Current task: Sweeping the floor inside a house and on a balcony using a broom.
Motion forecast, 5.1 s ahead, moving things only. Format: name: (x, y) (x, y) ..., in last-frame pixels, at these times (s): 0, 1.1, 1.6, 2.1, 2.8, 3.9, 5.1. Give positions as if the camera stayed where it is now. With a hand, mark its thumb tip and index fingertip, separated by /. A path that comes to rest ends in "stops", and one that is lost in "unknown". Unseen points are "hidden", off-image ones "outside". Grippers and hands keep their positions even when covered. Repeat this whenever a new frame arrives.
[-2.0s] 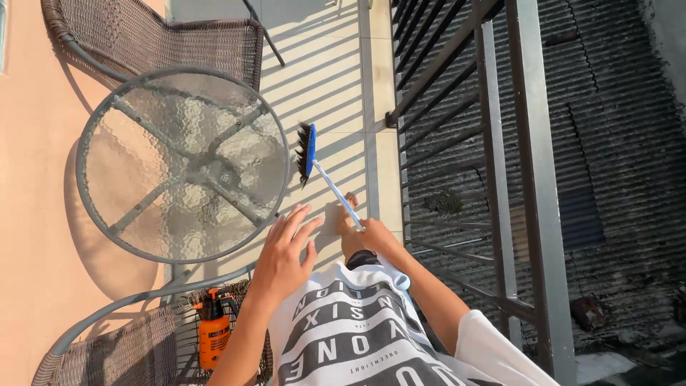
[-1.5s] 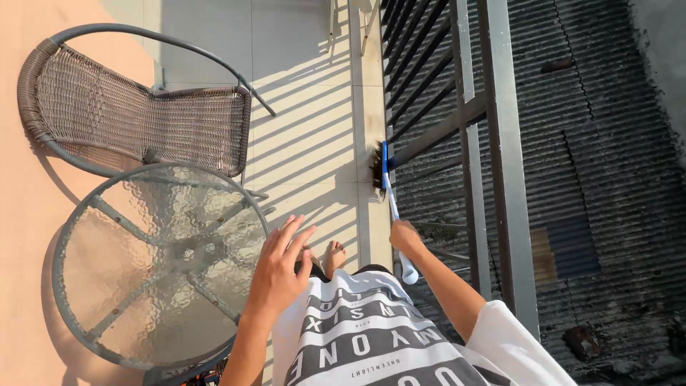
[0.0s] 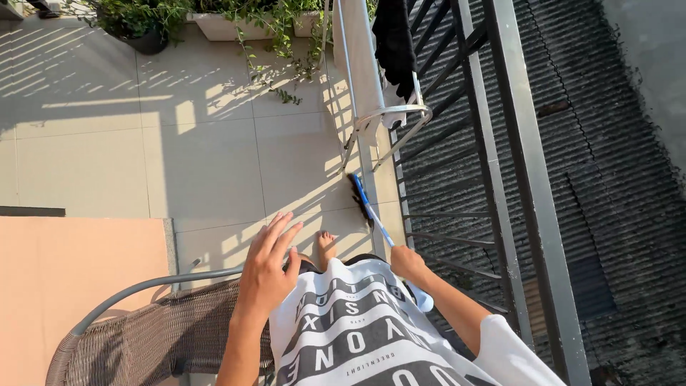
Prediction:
blue broom with black bristles: (377, 223) (367, 216) (329, 230) (210, 122) (101, 102) outside outside
left hand: (291, 247)/(296, 223) (265, 137)/(291, 125) (204, 86)/(227, 69) (77, 50)/(85, 20) outside outside outside
right hand: (397, 257)/(398, 257) (339, 253)/(341, 256) (316, 262)/(326, 257) (239, 170)/(247, 152) (141, 106)/(149, 109) outside outside

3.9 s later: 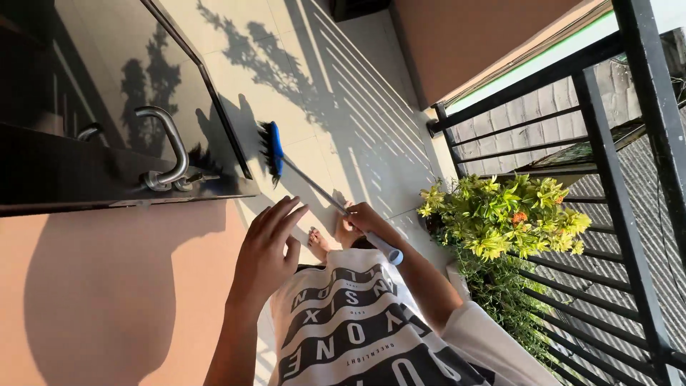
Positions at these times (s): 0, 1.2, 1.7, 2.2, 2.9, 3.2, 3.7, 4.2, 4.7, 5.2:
blue broom with black bristles: (316, 188) (361, 120) (398, 110) (315, 4) (378, 9) (386, 33) (404, 85) (412, 107) (402, 169) (379, 177)
left hand: (289, 234)/(303, 205) outside outside outside outside outside outside outside (434, 14)/(457, 7) (433, 11)/(451, 8)
right hand: (344, 217)/(348, 223) (381, 148)/(379, 152) (410, 134)/(411, 142) (329, 28)/(329, 35) (374, 37)/(369, 46) (384, 53)/(385, 56) (383, 108)/(392, 113) (400, 129)/(406, 129) (375, 201)/(373, 206) (360, 193)/(357, 195)

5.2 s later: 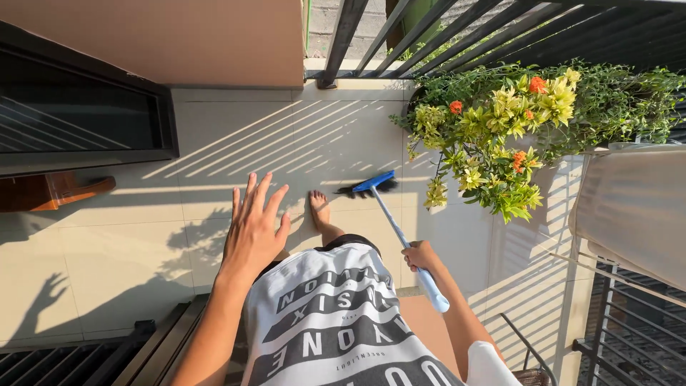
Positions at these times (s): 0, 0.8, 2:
blue broom with black bristles: (391, 222) (380, 167) (303, 203)
left hand: (289, 217)/(287, 188) (292, 229)/(290, 200) (190, 272)/(172, 243)
right hand: (403, 250)/(405, 256) (383, 213)/(385, 205) (304, 211)/(302, 214)

